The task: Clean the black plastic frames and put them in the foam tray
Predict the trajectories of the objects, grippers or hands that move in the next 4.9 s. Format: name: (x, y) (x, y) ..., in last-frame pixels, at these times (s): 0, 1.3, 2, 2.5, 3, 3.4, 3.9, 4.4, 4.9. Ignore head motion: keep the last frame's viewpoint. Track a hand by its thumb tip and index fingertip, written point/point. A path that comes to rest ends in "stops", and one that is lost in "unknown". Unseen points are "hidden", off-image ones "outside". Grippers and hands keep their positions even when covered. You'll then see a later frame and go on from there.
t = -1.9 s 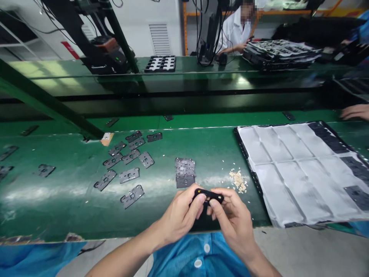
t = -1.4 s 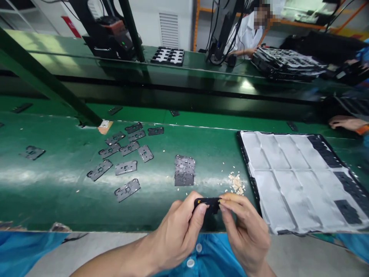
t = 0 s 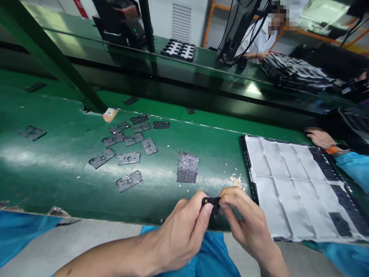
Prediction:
black plastic frame: (212, 204) (198, 201) (198, 202) (199, 203) (199, 204) (199, 205) (201, 206) (196, 207) (191, 204)
left hand: (209, 206)/(204, 220) (191, 193)/(197, 202) (187, 192)/(191, 209) (189, 195)/(193, 210) (188, 198)/(193, 211) (189, 199)/(193, 214) (190, 201)/(194, 214) (189, 194)/(188, 212) (183, 193)/(179, 210)
right hand: (224, 203)/(219, 208) (207, 207)/(201, 196) (208, 201)/(204, 195) (209, 200)/(205, 197) (211, 200)/(206, 199) (211, 199)/(207, 202) (211, 195)/(211, 205) (206, 199)/(205, 202) (199, 199)/(198, 203)

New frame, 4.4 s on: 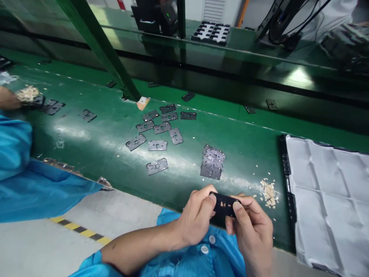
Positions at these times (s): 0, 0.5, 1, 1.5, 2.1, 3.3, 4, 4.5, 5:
black plastic frame: (224, 208) (217, 203) (210, 173) (220, 171) (211, 158) stops
black plastic frame: (188, 96) (188, 96) (188, 96) (188, 96) (188, 96) (248, 99) hidden hidden (326, 235)
left hand: (216, 192)/(214, 209) (208, 189)/(203, 205) (203, 173)/(205, 171) (216, 175)/(225, 162) (215, 160)/(225, 146) (227, 105)/(222, 111) (240, 193)/(230, 201) (238, 204)/(232, 209) (243, 202)/(235, 211)
right hand: (235, 201)/(232, 203) (226, 198)/(223, 202) (221, 192)/(217, 180) (225, 195)/(218, 179) (241, 195)/(234, 185) (260, 194)/(259, 185) (251, 203)/(241, 189) (249, 207)/(242, 194) (250, 203)/(246, 205)

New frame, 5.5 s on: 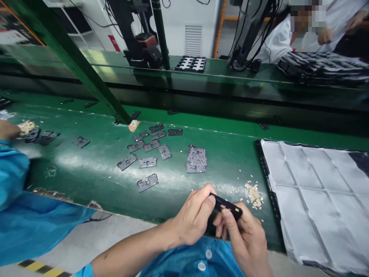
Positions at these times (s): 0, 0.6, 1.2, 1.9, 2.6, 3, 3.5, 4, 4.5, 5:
black plastic frame: (224, 208) (224, 210) (222, 211) (223, 208) (231, 201) (229, 208) (230, 210) (229, 210) (229, 210) (225, 205)
left hand: (214, 193)/(213, 209) (214, 194)/(212, 210) (213, 195)/(210, 210) (212, 198)/(212, 210) (230, 197)/(227, 208) (227, 206)/(226, 217) (230, 208)/(226, 221) (228, 209)/(225, 222) (229, 209)/(226, 223) (224, 200)/(220, 214)
right hand: (223, 211)/(221, 224) (222, 214)/(220, 228) (221, 214)/(219, 228) (223, 210)/(221, 226) (233, 207)/(229, 212) (243, 216)/(243, 210) (244, 219)/(241, 213) (246, 218)/(242, 214) (246, 219)/(241, 214) (247, 223)/(240, 226)

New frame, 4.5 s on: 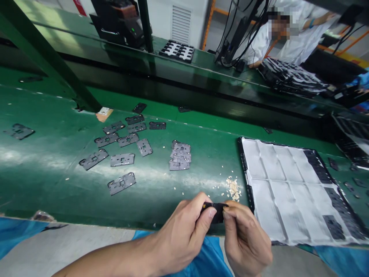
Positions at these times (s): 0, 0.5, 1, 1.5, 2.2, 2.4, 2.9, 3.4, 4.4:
black plastic frame: (214, 211) (211, 206) (207, 205) (206, 206) (202, 209) (204, 211) (203, 213) (200, 210) (193, 206)
left hand: (214, 208)/(209, 222) (209, 199)/(204, 214) (200, 197)/(205, 210) (196, 196)/(202, 207) (193, 199)/(197, 213) (194, 201)/(198, 215) (194, 208)/(199, 218) (193, 201)/(195, 215) (184, 194)/(185, 211)
right hand: (228, 215)/(224, 212) (228, 219)/(223, 224) (214, 208)/(214, 202) (212, 210)/(213, 203) (212, 207)/(209, 206) (215, 206)/(210, 207) (214, 203)/(211, 211) (209, 206)/(205, 206) (201, 197)/(199, 207)

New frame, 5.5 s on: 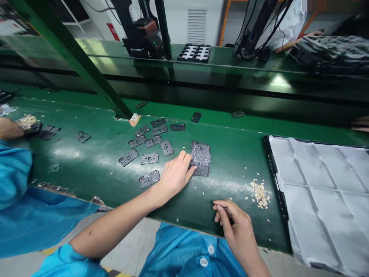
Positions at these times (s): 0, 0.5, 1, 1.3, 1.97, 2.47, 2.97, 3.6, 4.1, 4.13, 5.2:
black plastic frame: (195, 163) (205, 154) stops
black plastic frame: (196, 117) (196, 117) (196, 117) (196, 117) (196, 117) (196, 117) (196, 117) (196, 117) (196, 117) (196, 117) (236, 119)
black plastic frame: (141, 105) (141, 105) (141, 105) (141, 105) (141, 105) (141, 105) (141, 105) (141, 105) (141, 105) (141, 105) (184, 122)
left hand: (194, 166)/(192, 162) (208, 164)/(212, 148) (201, 155)/(202, 152) (183, 142)/(186, 141) (231, 221)/(227, 189) (273, 194)/(269, 193) (316, 207)/(317, 189) (250, 164)/(248, 168) (196, 111)/(192, 117) (191, 109)/(189, 114) (187, 118)/(181, 122)
right hand: (220, 206)/(213, 205) (220, 206)/(211, 205) (223, 209)/(215, 206) (226, 208)/(219, 206) (236, 207)/(229, 203) (298, 213)/(301, 208) (301, 192)/(299, 169) (310, 194)/(304, 199) (272, 187)/(272, 200) (266, 185)/(265, 194) (230, 114)/(230, 115)

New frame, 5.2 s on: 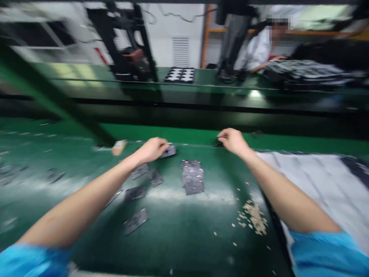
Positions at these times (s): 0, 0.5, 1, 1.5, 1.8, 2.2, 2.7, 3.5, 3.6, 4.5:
black plastic frame: (219, 142) (225, 141) (229, 132) (232, 174) (229, 261) (230, 267) (231, 268) (232, 268) (232, 274) outside
black plastic frame: (168, 152) (170, 158) (167, 147) (165, 147) (165, 147) (165, 147) (165, 150) (157, 166) stops
left hand: (172, 144)/(167, 147) (171, 155)/(167, 159) (164, 154)/(165, 153) (180, 167)/(179, 169) (232, 249)/(223, 233) (229, 255)/(222, 243) (169, 153)/(169, 145) (222, 239)/(218, 254) (222, 243)/(222, 257) (214, 240)/(224, 257)
right hand: (213, 136)/(214, 135) (218, 127)/(219, 126) (225, 122)/(226, 123) (238, 170)/(241, 172) (246, 243)/(235, 261) (235, 250)/(237, 239) unknown

